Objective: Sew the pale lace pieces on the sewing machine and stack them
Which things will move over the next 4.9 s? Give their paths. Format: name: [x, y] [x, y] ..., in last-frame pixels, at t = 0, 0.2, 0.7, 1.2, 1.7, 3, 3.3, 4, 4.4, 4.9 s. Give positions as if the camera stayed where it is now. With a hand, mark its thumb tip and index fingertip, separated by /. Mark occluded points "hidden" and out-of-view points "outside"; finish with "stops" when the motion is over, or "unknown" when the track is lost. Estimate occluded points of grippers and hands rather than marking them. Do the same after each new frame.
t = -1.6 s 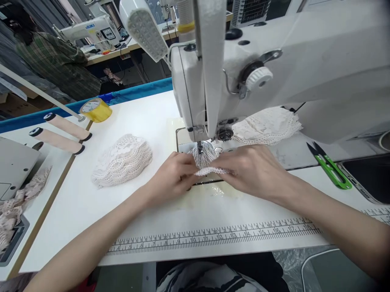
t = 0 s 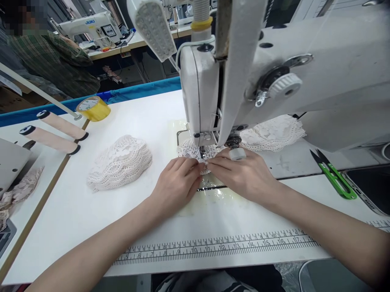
pale lace piece: [202, 156] [201, 154] [198, 155] [197, 153] [195, 150] [191, 145] [191, 143] [204, 184] [207, 182] [209, 179]
left hand: [200, 174]/[205, 164] [200, 164]/[204, 163] [203, 177]/[209, 169] [205, 181]/[208, 169] [203, 179]/[206, 167] [202, 172]/[204, 160] [200, 169]/[202, 156] [200, 172]/[206, 163] [208, 181]/[207, 164] [209, 180]/[208, 163]
right hand: [219, 162]/[211, 166] [213, 157]/[212, 158] [216, 166]/[211, 168] [218, 164]/[212, 168] [221, 165]/[208, 161] [224, 163]/[209, 152] unknown

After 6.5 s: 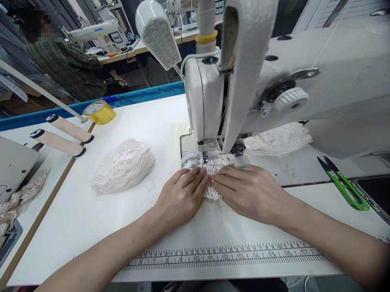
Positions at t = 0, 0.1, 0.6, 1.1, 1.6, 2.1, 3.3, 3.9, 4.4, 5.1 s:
pale lace piece: [210, 174] [210, 173] [210, 170] [208, 169] [206, 165] [202, 160] [193, 149] [197, 211] [206, 215] [212, 218]
left hand: [204, 189]/[210, 177] [204, 188]/[210, 176] [204, 184]/[210, 172] [203, 183]/[210, 173] [200, 184]/[210, 175] [206, 189]/[207, 177] [203, 176]/[200, 156] [208, 201]/[205, 198] [192, 176]/[190, 176] [195, 182]/[199, 187]
right hand: [221, 181]/[218, 186] [221, 180]/[218, 186] [223, 175]/[218, 181] [222, 175]/[214, 176] [221, 175]/[212, 175] [217, 178]/[212, 176] [221, 171]/[211, 164] [211, 197]/[203, 204] [217, 197]/[210, 202] [212, 188]/[206, 182]

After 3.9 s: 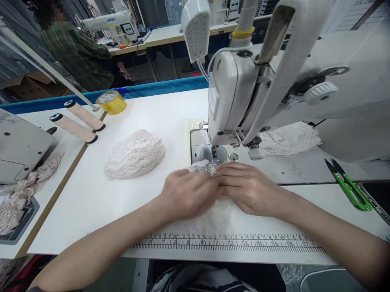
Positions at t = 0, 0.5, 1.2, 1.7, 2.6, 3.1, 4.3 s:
pale lace piece: [207, 199] [215, 204] [223, 205] [224, 207] [242, 213] [249, 204] [237, 188]
left hand: [219, 190]/[215, 188] [202, 168]/[201, 167] [208, 173]/[211, 177] [210, 174]/[213, 180] [215, 179]/[214, 174] [221, 189]/[223, 179] [218, 179]/[221, 167]
right hand: [221, 187]/[213, 194] [227, 187]/[219, 193] [223, 179]/[218, 173] [228, 179]/[215, 177] [221, 169]/[218, 172] [226, 159]/[221, 156] [227, 163]/[227, 159]

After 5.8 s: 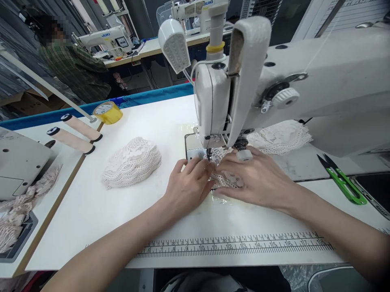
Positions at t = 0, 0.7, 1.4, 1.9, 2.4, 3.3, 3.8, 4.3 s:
pale lace piece: [225, 170] [221, 158] [220, 158] [221, 155] [221, 154] [220, 153] [222, 152] [224, 171]
left hand: [212, 177]/[215, 165] [209, 163]/[212, 168] [211, 181]/[216, 173] [211, 177]/[213, 167] [210, 177]/[211, 170] [209, 171]/[211, 163] [212, 176]/[217, 165] [215, 188]/[213, 174]
right hand: [217, 182]/[219, 170] [223, 165]/[218, 163] [226, 170]/[215, 170] [222, 166]/[215, 162] [221, 169]/[214, 163] [220, 165]/[214, 154] [224, 159]/[215, 154] [241, 158]/[229, 164]

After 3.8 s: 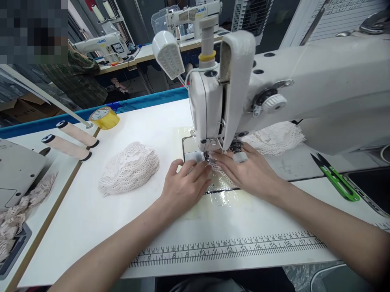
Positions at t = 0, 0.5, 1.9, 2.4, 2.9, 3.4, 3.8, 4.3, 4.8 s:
pale lace piece: [219, 154] [222, 174] [191, 163] [192, 162] [194, 160] [192, 161] [189, 161] [187, 159] [185, 157]
left hand: [210, 178]/[214, 167] [214, 191]/[211, 177] [208, 186]/[209, 175] [205, 176]/[207, 162] [210, 173]/[211, 171] [207, 182]/[212, 172] [206, 179]/[211, 170] [205, 181]/[211, 173] [202, 177]/[208, 170]
right hand: [221, 162]/[213, 156] [237, 159]/[227, 166] [226, 171]/[213, 172] [218, 162]/[216, 166] [218, 168]/[219, 173] [223, 172]/[217, 178] [222, 170]/[218, 177] [217, 172]/[213, 172] [215, 172]/[212, 172]

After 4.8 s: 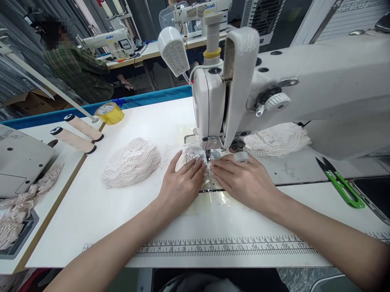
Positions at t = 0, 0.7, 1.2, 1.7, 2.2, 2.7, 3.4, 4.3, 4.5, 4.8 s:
pale lace piece: [186, 154] [187, 153] [185, 148] [180, 149] [141, 233] [131, 158] [130, 163] stops
pale lace piece: hidden hidden hidden hidden hidden hidden hidden [217, 201] [215, 209] [190, 221]
left hand: [203, 175]/[209, 168] [207, 179]/[210, 168] [207, 173]/[209, 160] [182, 162]/[185, 163] [126, 237]/[115, 232] [120, 143]/[123, 147] [142, 169]/[149, 151] [210, 197]/[221, 181] [203, 187]/[202, 194] [216, 192]/[215, 194]
right hand: [215, 171]/[213, 171] [216, 168]/[213, 168] [217, 166]/[214, 161] [218, 169]/[210, 161] [162, 217]/[167, 222] [140, 139]/[147, 144] [177, 178]/[169, 174] [223, 204]/[227, 204] [234, 213]/[233, 216] [213, 212]/[203, 180]

